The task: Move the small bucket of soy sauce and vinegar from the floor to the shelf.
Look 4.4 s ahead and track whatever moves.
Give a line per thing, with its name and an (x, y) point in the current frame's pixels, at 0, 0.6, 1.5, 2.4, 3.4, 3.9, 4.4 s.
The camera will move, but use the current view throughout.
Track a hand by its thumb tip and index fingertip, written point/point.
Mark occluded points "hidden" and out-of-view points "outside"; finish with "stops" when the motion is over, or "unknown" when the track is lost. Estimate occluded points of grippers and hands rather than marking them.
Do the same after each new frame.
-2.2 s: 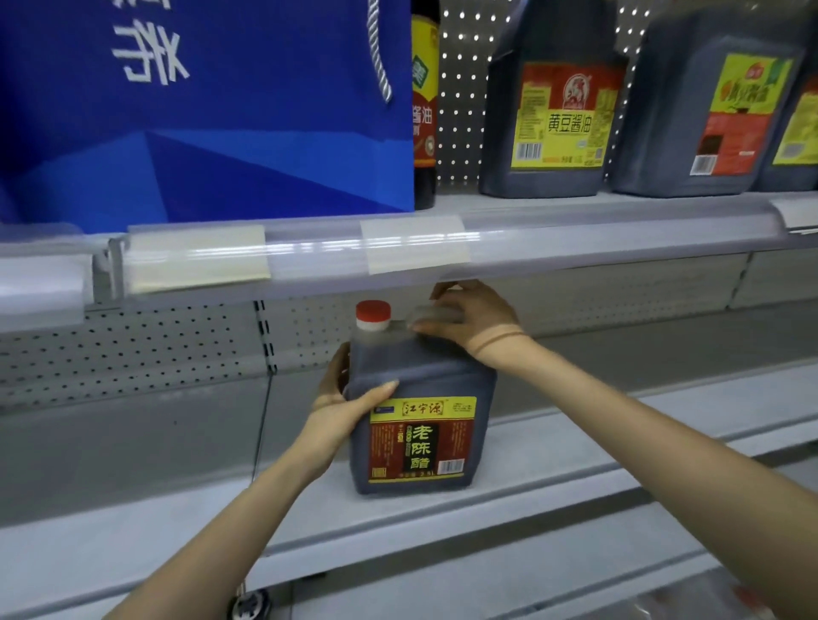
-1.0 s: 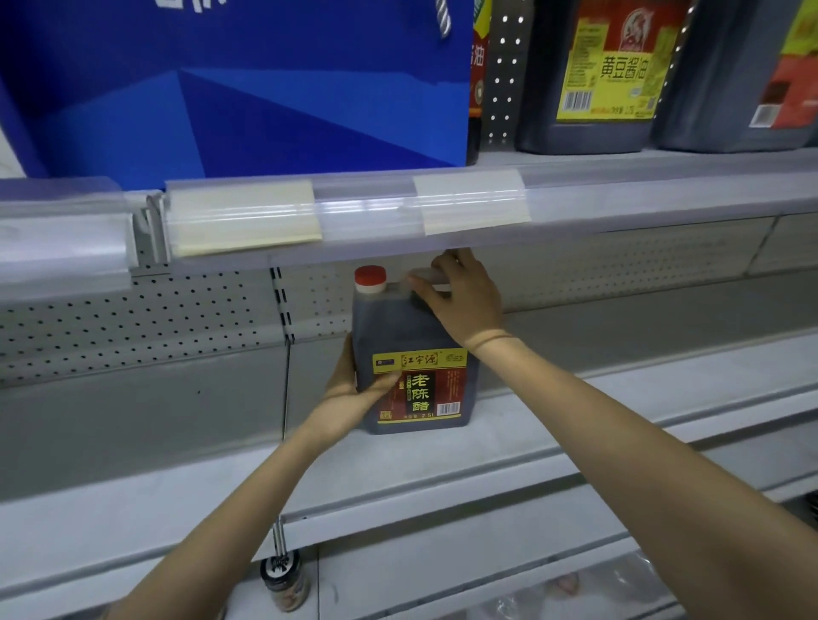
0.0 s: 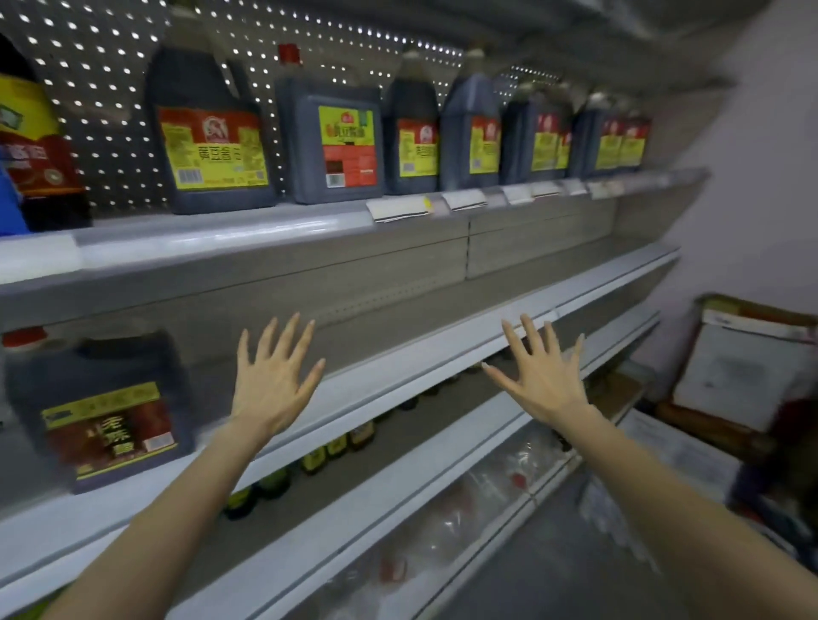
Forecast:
left hand: (325, 358)/(308, 320) (546, 364)/(522, 325) (658, 332)/(649, 310) (811, 362)/(803, 339) outside outside outside/(808, 613)
right hand: (486, 363)/(505, 317) (740, 424)/(775, 377) outside outside outside outside outside

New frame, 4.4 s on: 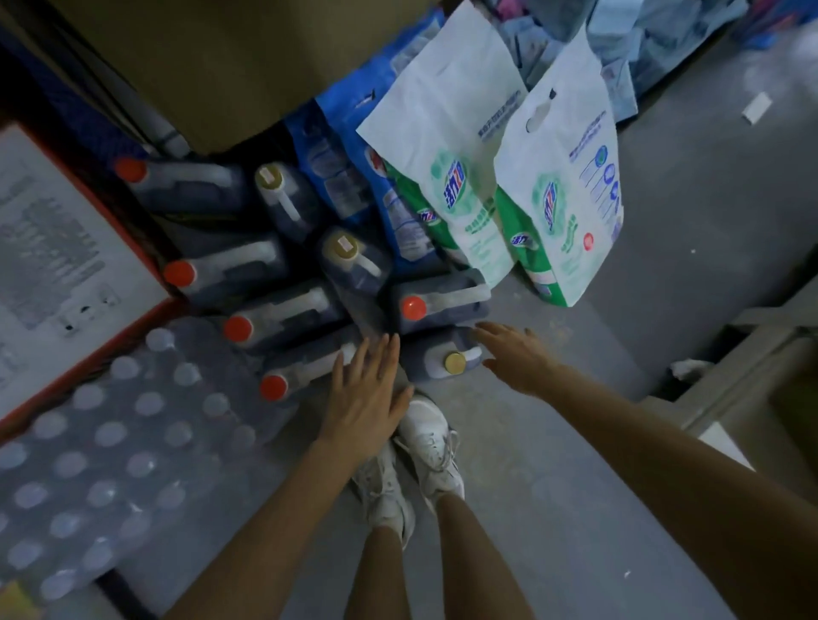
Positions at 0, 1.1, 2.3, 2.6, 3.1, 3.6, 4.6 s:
rice vinegar jug with gold cap and green-yellow label: (444, 357) (420, 351) hidden hidden hidden hidden hidden
left hand: (407, 396)/(386, 366) (397, 410)/(364, 326) unknown
right hand: (484, 358)/(465, 327) (420, 347)/(413, 306) unknown

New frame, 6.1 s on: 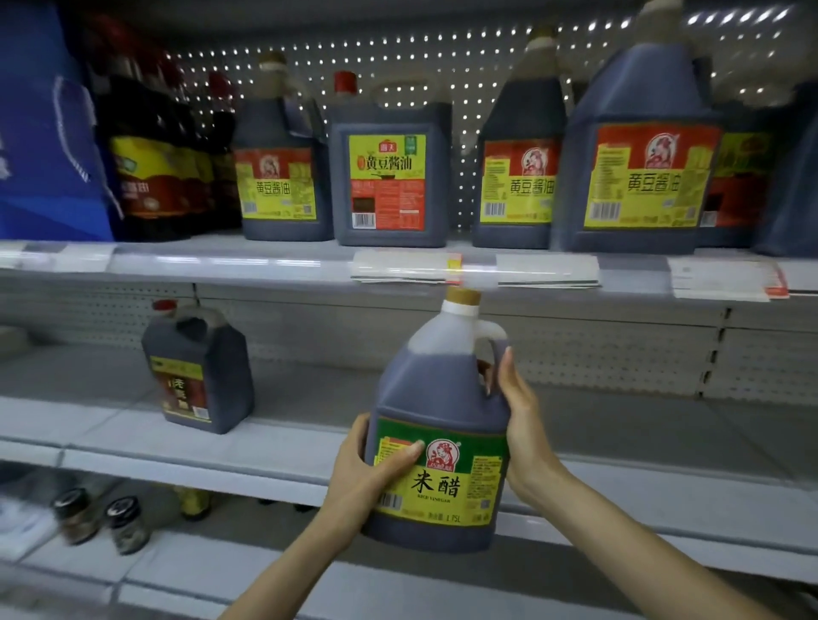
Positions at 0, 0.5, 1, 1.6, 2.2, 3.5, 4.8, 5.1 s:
rice vinegar jug with gold cap and green-yellow label: (438, 435) (294, 412) (264, 381) (289, 374) (279, 372) (283, 474) hidden hidden
left hand: (428, 456)/(403, 430) (297, 442)/(309, 409) (282, 412)/(283, 390) (298, 402)/(295, 395) (285, 399)/(288, 385) outside/(565, 506) unknown
right hand: (503, 355)/(464, 355) (383, 365)/(360, 362) (342, 343)/(327, 348) (323, 323)/(330, 351) (328, 350)/(337, 351) unknown

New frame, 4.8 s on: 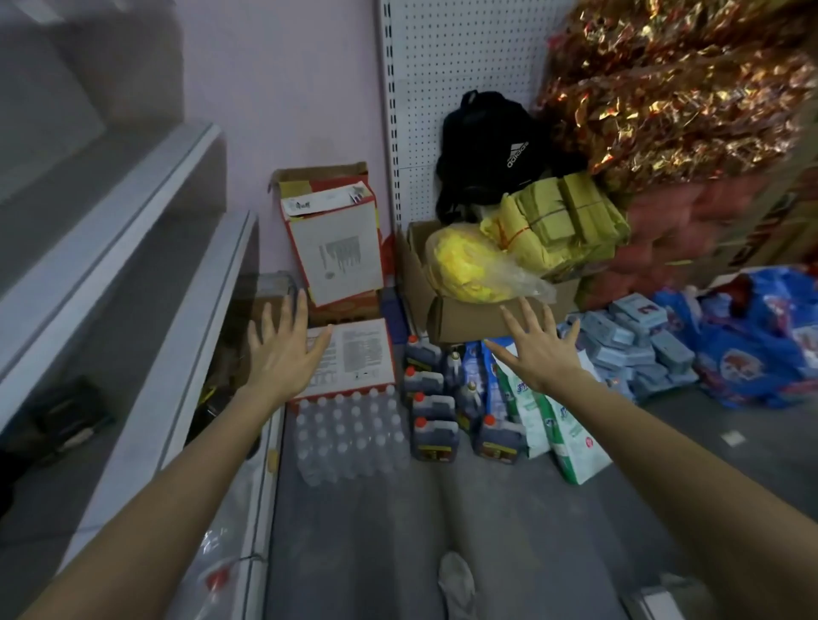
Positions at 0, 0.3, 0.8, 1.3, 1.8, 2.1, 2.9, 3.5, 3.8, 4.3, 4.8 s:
square aged vinegar jug with red cap: (498, 438) (498, 438) (498, 438) (498, 438) (498, 438) (498, 438) (498, 439) (496, 419) (490, 393) (477, 339) (479, 272)
left hand: (329, 326)/(298, 289) (363, 282)/(337, 256) (378, 278)/(359, 258) (400, 267)/(389, 252) (427, 330)/(417, 318) (440, 363)/(429, 355) (462, 417)/(454, 414) (458, 403)/(450, 384) (463, 386)/(460, 357) (464, 334)/(456, 316) (468, 252)/(459, 240)
right hand: (486, 343)/(503, 304) (494, 289)/(505, 261) (488, 287)/(499, 269) (486, 284)/(499, 274) (491, 338)/(504, 326) (493, 377)/(506, 365) (503, 429)/(504, 424) (498, 408)/(496, 401) (496, 379)/(493, 374) (478, 317)/(479, 317) (479, 242)/(484, 243)

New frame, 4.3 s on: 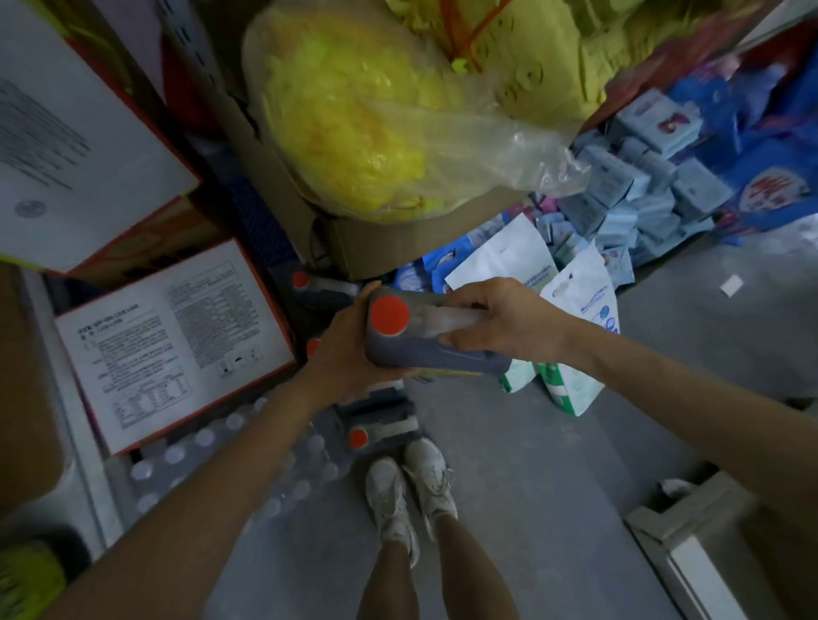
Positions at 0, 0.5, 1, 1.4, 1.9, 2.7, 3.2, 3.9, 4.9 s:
square aged vinegar jug with red cap: (437, 335) (443, 242) hidden hidden hidden hidden hidden hidden hidden
left hand: (414, 370)/(378, 300) (400, 231)/(331, 111) unknown
right hand: (446, 336)/(446, 326) (455, 158)/(484, 156) unknown

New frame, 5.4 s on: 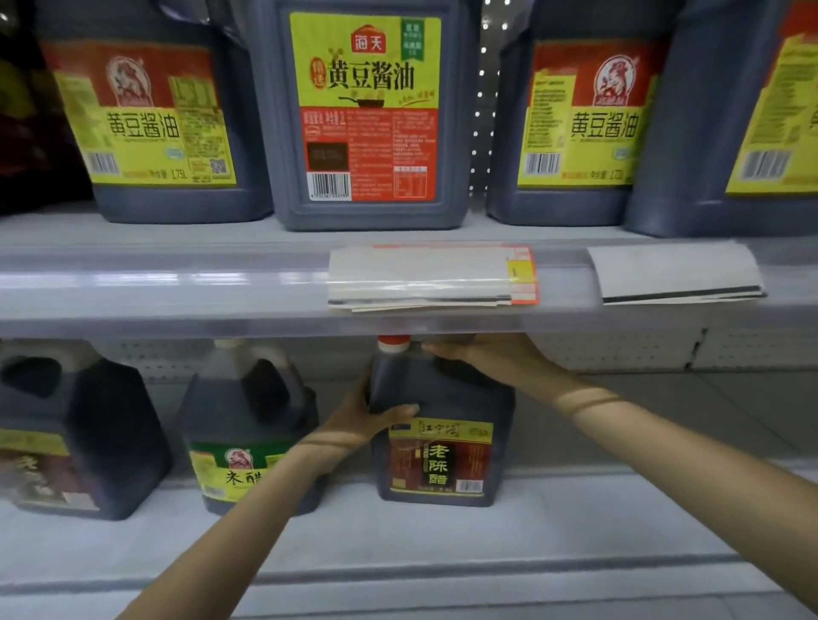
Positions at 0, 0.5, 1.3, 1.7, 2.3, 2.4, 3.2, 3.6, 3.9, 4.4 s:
left hand: (434, 408)/(398, 367) (423, 413)/(398, 357) (402, 369)/(377, 296) (447, 413)/(414, 339) outside/(794, 456) outside outside outside unknown
right hand: (425, 343)/(437, 301) (422, 345)/(434, 333) (478, 414)/(494, 334) (769, 550)/(776, 426) unknown

